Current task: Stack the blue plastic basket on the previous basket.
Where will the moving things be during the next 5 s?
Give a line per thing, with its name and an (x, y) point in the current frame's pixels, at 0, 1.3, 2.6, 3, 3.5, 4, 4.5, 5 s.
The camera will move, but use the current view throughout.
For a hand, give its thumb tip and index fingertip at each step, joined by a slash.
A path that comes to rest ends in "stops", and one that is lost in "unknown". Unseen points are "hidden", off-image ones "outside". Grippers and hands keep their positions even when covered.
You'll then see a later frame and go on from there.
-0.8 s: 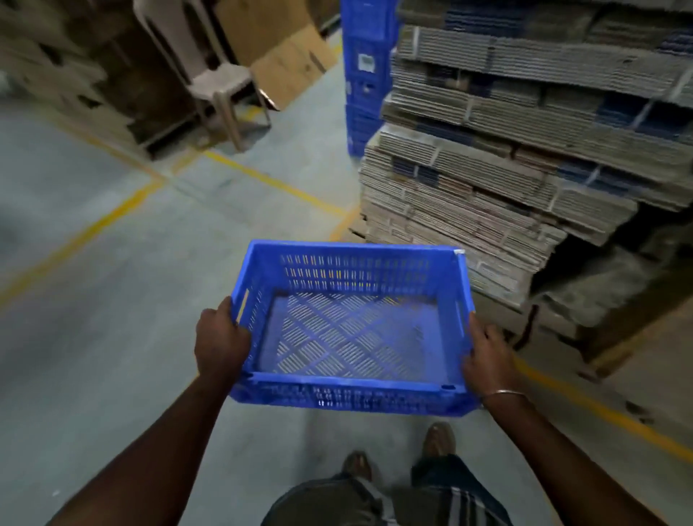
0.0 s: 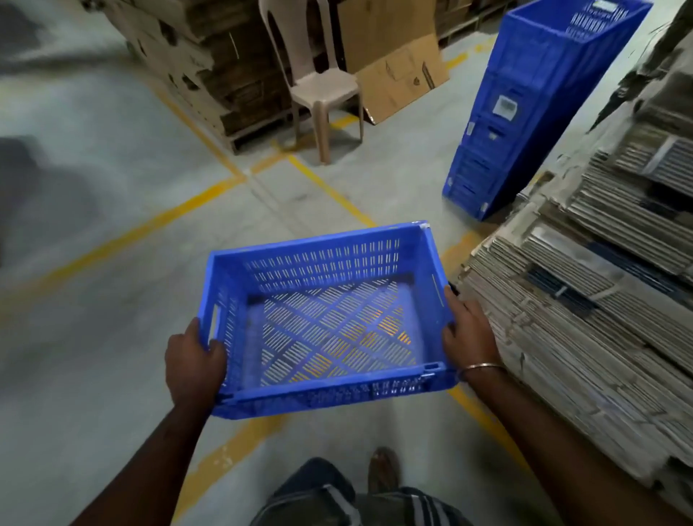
blue plastic basket: (327, 323) (359, 45) outside outside outside outside outside outside
left hand: (216, 344)/(197, 325) (306, 26)/(304, 28) outside outside outside outside outside outside
right hand: (453, 331)/(449, 290) (412, 51)/(428, 40) outside outside outside outside outside outside

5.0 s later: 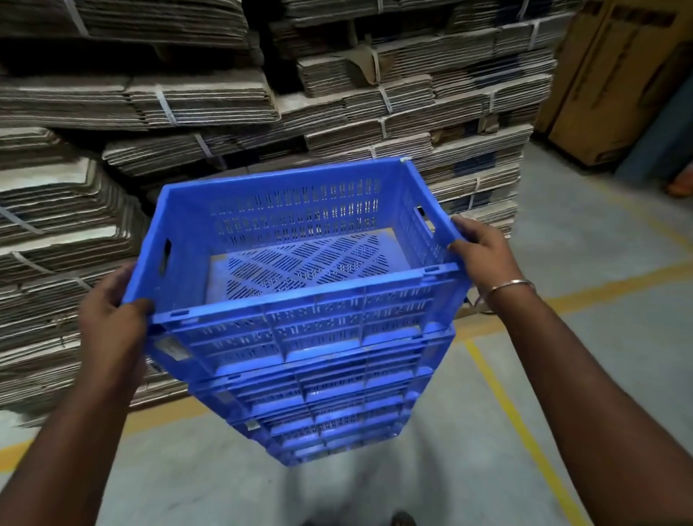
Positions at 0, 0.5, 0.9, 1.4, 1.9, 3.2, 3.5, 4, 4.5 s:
left hand: (152, 308)/(150, 263) (160, 314)/(159, 268) (158, 316)/(157, 270) (161, 313)/(159, 269) (149, 309)/(167, 296) (183, 384)/(210, 372) (216, 404)/(223, 390) (220, 402)/(220, 389) (238, 418)/(231, 399)
right hand: (451, 247)/(437, 223) (457, 248)/(457, 220) (459, 253)/(460, 226) (460, 248)/(460, 222) (474, 250)/(460, 248) (435, 342)/(446, 322) (426, 363)/(445, 333) (430, 376)/(436, 346) (418, 387)/(434, 347)

